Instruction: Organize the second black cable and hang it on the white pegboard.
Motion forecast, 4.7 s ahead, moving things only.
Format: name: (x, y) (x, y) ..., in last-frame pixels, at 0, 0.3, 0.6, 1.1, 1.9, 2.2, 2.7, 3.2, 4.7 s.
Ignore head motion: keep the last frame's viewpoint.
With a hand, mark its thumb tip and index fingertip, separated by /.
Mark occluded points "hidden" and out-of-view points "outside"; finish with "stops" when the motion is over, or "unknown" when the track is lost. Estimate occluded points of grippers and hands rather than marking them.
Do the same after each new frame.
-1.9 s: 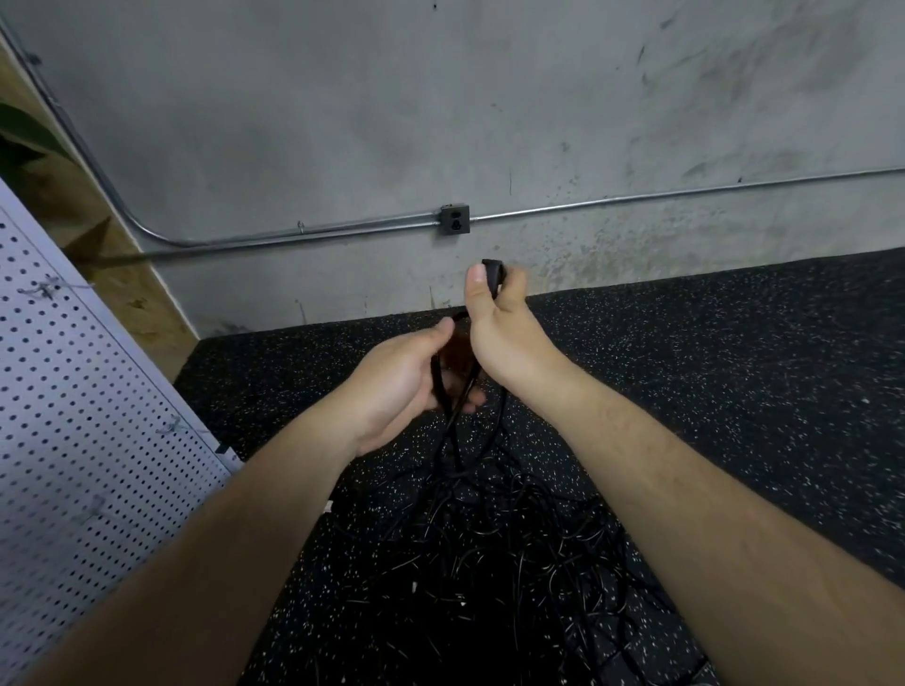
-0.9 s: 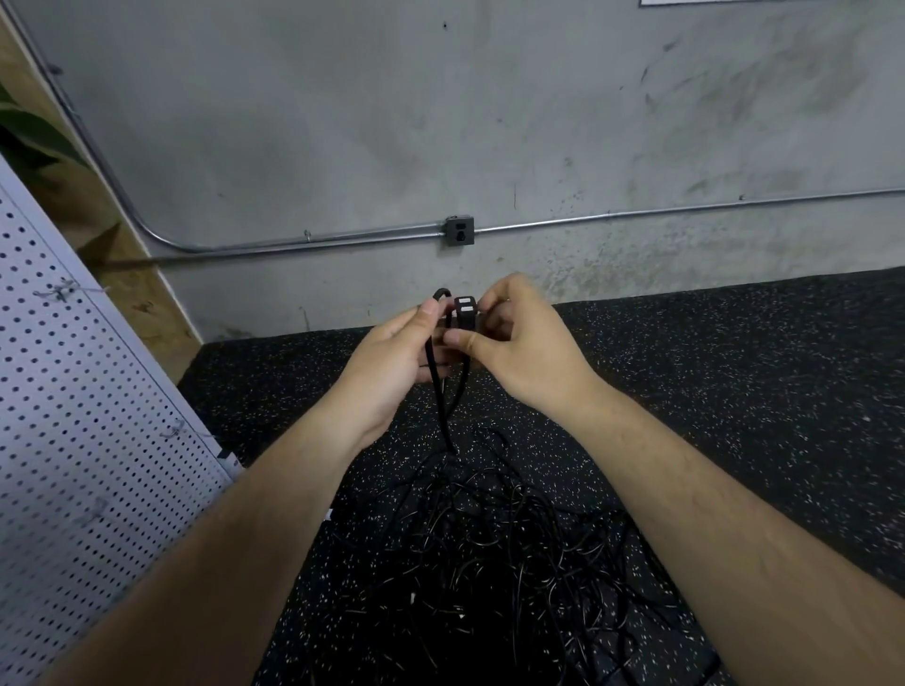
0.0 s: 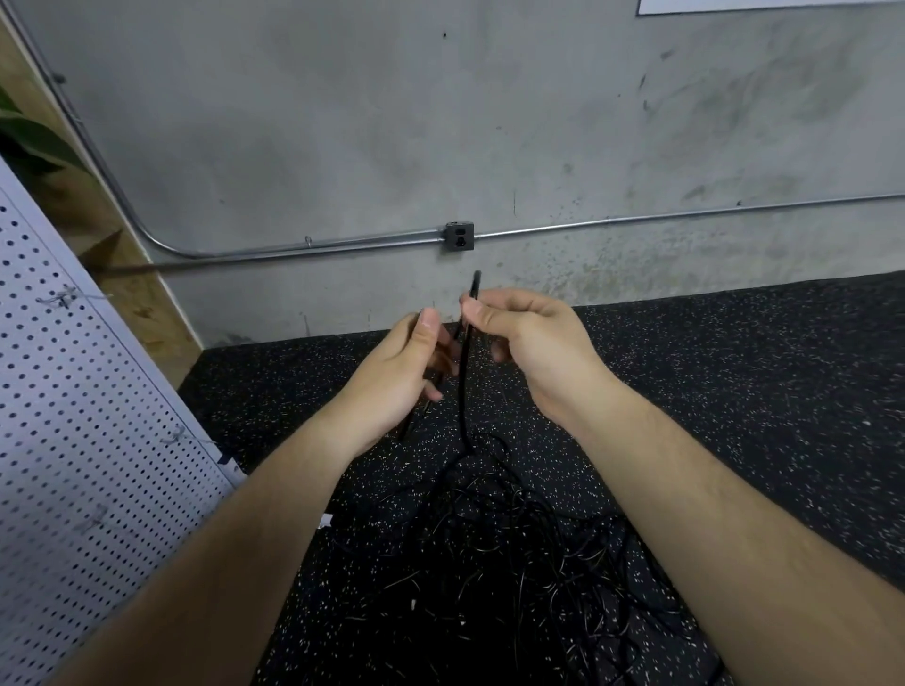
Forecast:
black power cable: (461, 375) (435, 359) (381, 346) (297, 344) (456, 395) (473, 391) (475, 340) (397, 311) (340, 325)
left hand: (434, 309)/(454, 338) (436, 310)/(450, 336) (361, 260)/(369, 292) (225, 252)/(228, 288) (451, 366)/(435, 366) (478, 364)/(466, 366) (492, 350)/(491, 358) (399, 258)/(382, 288) (364, 323)/(341, 344)
right hand: (464, 306)/(464, 305) (466, 307)/(472, 338) (414, 480)/(416, 445) (431, 449)/(445, 472) (523, 295)/(517, 323) (557, 307)/(552, 342) (502, 269)/(495, 289) (429, 478)/(411, 469) (475, 350)/(482, 363)

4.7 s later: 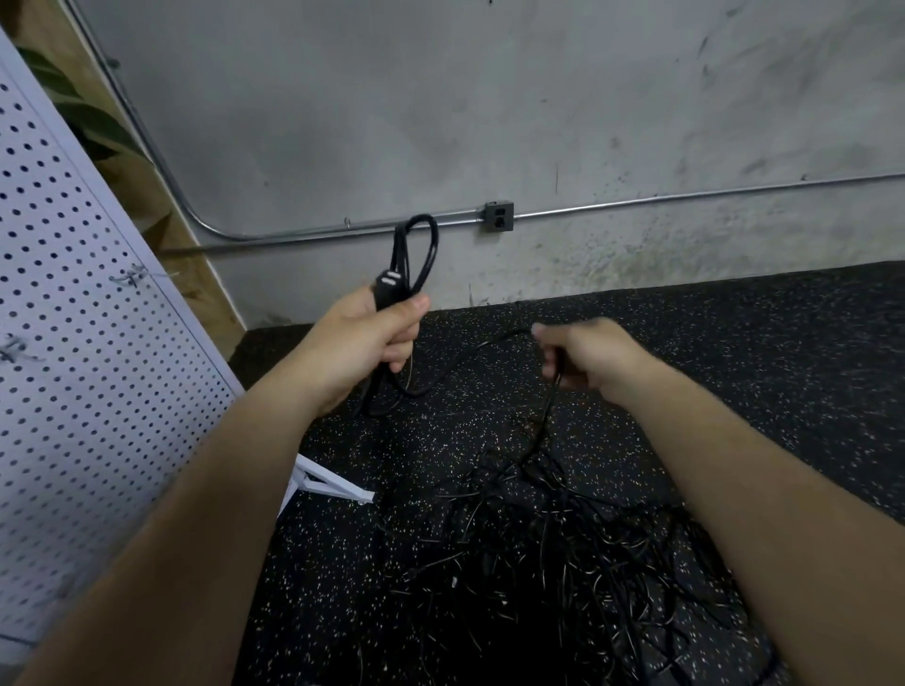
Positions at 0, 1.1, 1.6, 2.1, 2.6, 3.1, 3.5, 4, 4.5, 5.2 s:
black power cable: (400, 304) (442, 343) (411, 326) (383, 325) (426, 339) (461, 327) (438, 321) (363, 293) (415, 309) (464, 387)
left hand: (429, 301)/(408, 322) (440, 335)/(439, 356) (388, 315)/(387, 343) (337, 290)/(341, 322) (418, 340)/(416, 349) (490, 350)/(476, 334) (456, 330)/(451, 330) (378, 291)/(383, 292) (424, 320)/(419, 339) (462, 376)/(465, 353)
right hand: (533, 332)/(539, 345) (462, 505)/(460, 466) (457, 499)/(458, 513) (540, 410)/(545, 443) (553, 306)/(543, 322) (481, 305)/(470, 299) (466, 363)/(472, 373) (519, 421)/(539, 436) (499, 384)/(510, 357) (507, 366)/(484, 316)

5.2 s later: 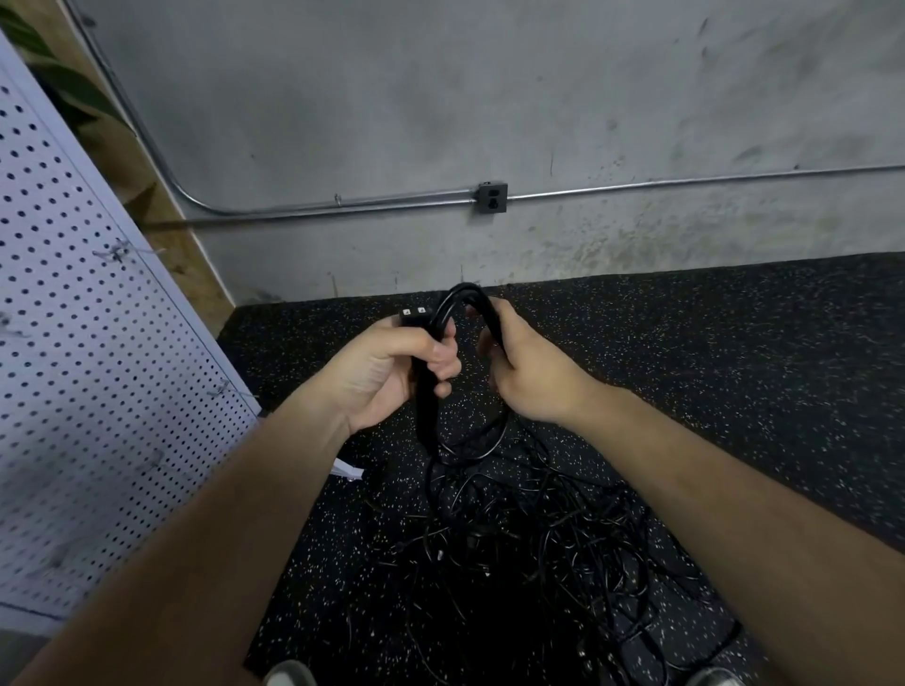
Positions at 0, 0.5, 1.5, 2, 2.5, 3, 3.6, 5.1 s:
black power cable: (452, 371) (449, 360) (449, 385) (459, 354) (478, 329) (442, 306) (344, 272) (480, 323)
left hand: (450, 360)/(454, 338) (419, 296)/(425, 298) (446, 324)/(423, 320) (458, 285)/(456, 303) (470, 339)/(480, 360) (421, 290)/(444, 310) (315, 262)/(343, 283) (470, 318)/(491, 340)
right hand: (495, 350)/(474, 301) (464, 354)/(461, 374) (419, 404)/(429, 353) (435, 343)/(427, 336) (458, 305)/(451, 311) (489, 312)/(421, 340) (457, 399)/(501, 432) (497, 269)/(502, 257)

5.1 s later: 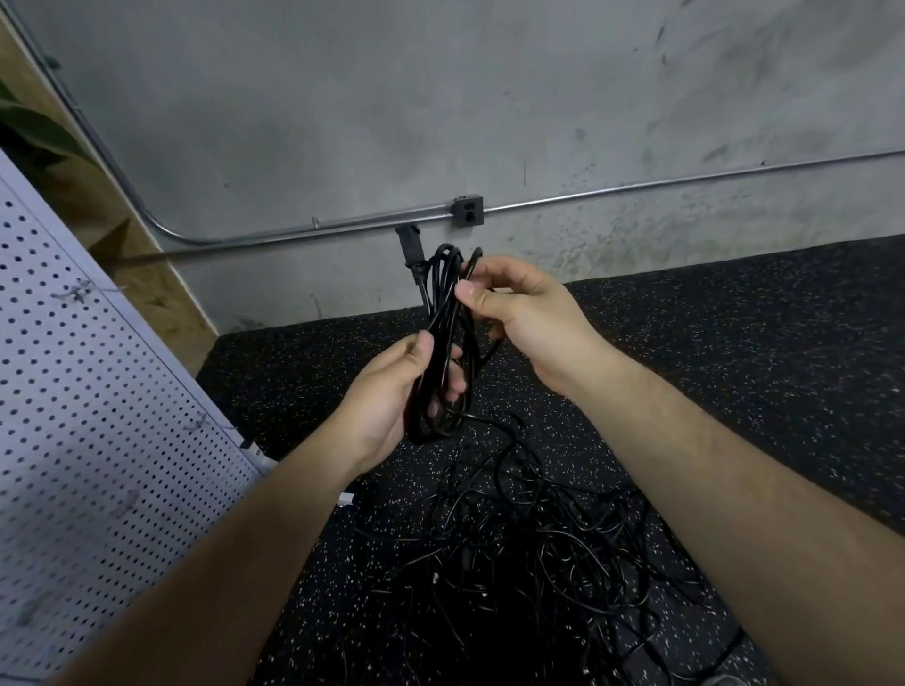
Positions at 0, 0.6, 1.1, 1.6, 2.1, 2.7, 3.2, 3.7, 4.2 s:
black power cable: (444, 342) (450, 363) (463, 352) (460, 362) (386, 303) (332, 299) (401, 326) (404, 325) (378, 324)
left hand: (433, 338)/(458, 358) (434, 351)/(427, 376) (413, 323)/(457, 337) (426, 337)/(457, 362) (352, 296)/(364, 320) (291, 282)/(310, 307) (394, 326)/(401, 343) (397, 318)/(406, 329) (377, 311)/(384, 322)
right hand: (457, 287)/(461, 274) (467, 329)/(467, 331) (502, 246)/(515, 301) (473, 266)/(487, 305) (443, 497)/(427, 493) (486, 476)/(492, 497) (502, 316)/(483, 314) (519, 305)/(507, 315) (496, 320)/(536, 370)

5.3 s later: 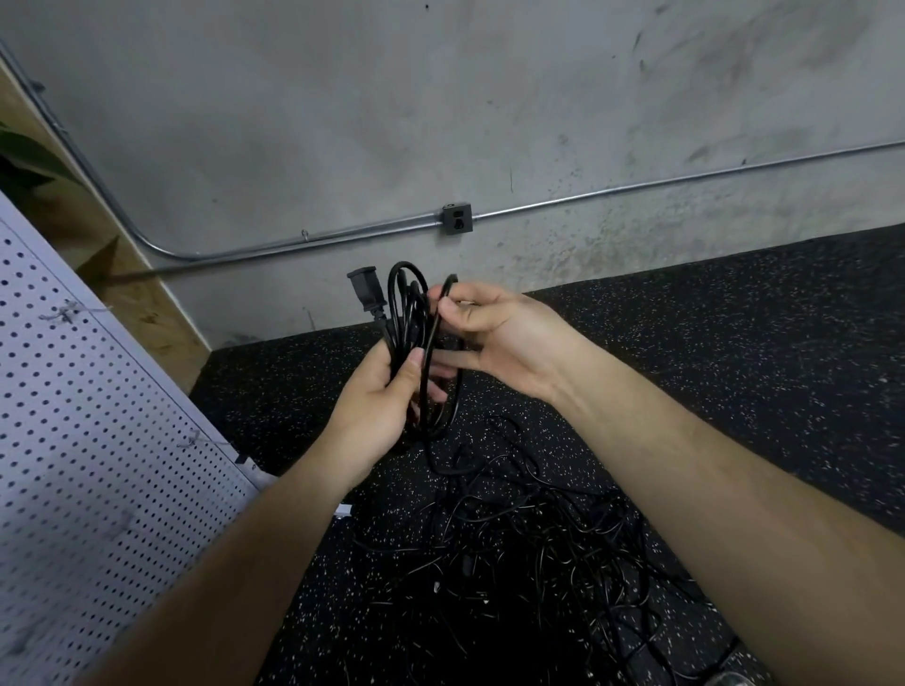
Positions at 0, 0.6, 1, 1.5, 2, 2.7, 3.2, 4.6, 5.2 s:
black power cable: (421, 351) (421, 362) (406, 361) (390, 354) (322, 355) (358, 359) (393, 340) (416, 408) (450, 391)
left hand: (416, 349)/(431, 345) (393, 337)/(399, 367) (396, 327)/(373, 363) (353, 296)/(358, 344) (291, 302)/(293, 341) (363, 327)/(359, 339) (403, 333)/(413, 322) (416, 404)/(428, 390) (416, 408)/(410, 395)
right hand: (434, 311)/(426, 298) (419, 341)/(444, 356) (433, 386)/(435, 362) (415, 407)/(429, 341) (432, 461)/(439, 477) (475, 358)/(478, 362) (431, 323)/(411, 298) (441, 388)/(413, 366) (447, 352)/(456, 337)

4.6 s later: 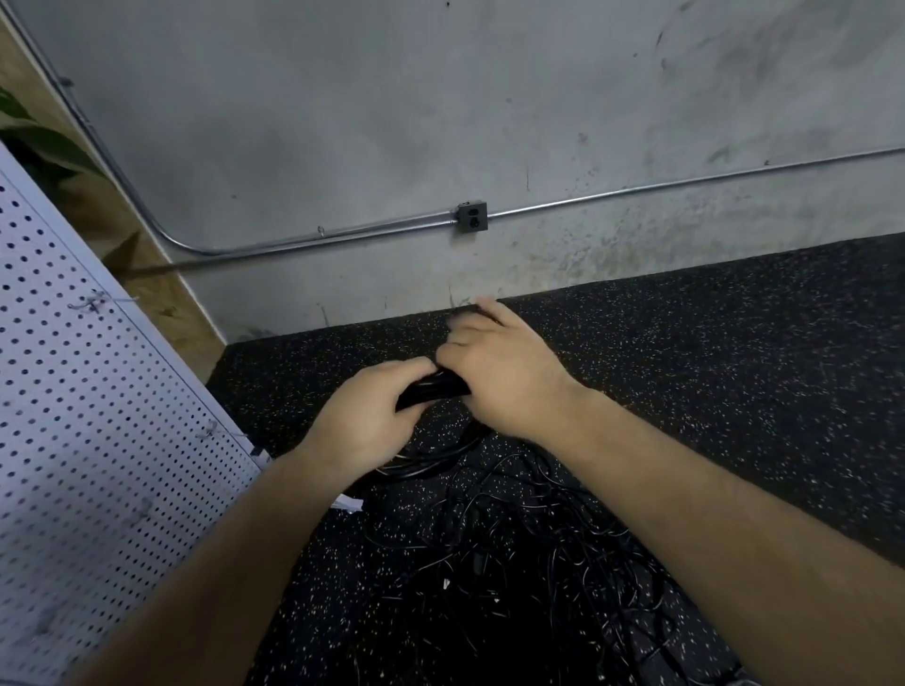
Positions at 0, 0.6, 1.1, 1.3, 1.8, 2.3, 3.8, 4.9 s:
black power cable: (436, 403) (471, 387) (461, 406) (452, 409) (429, 405) (466, 439) (324, 332) (446, 347)
left hand: (436, 399)/(448, 385) (438, 402)/(431, 390) (395, 384)/(392, 368) (379, 375)/(380, 353) (347, 392)/(370, 372) (434, 446)/(439, 394) (283, 306)/(292, 327) (435, 334)/(440, 335)
right hand: (461, 383)/(434, 361) (469, 347)/(478, 332) (466, 387)/(474, 398) (448, 403)/(457, 411) (460, 409)/(497, 400) (467, 428)/(461, 413) (464, 428)/(461, 440) (533, 322)/(542, 328)

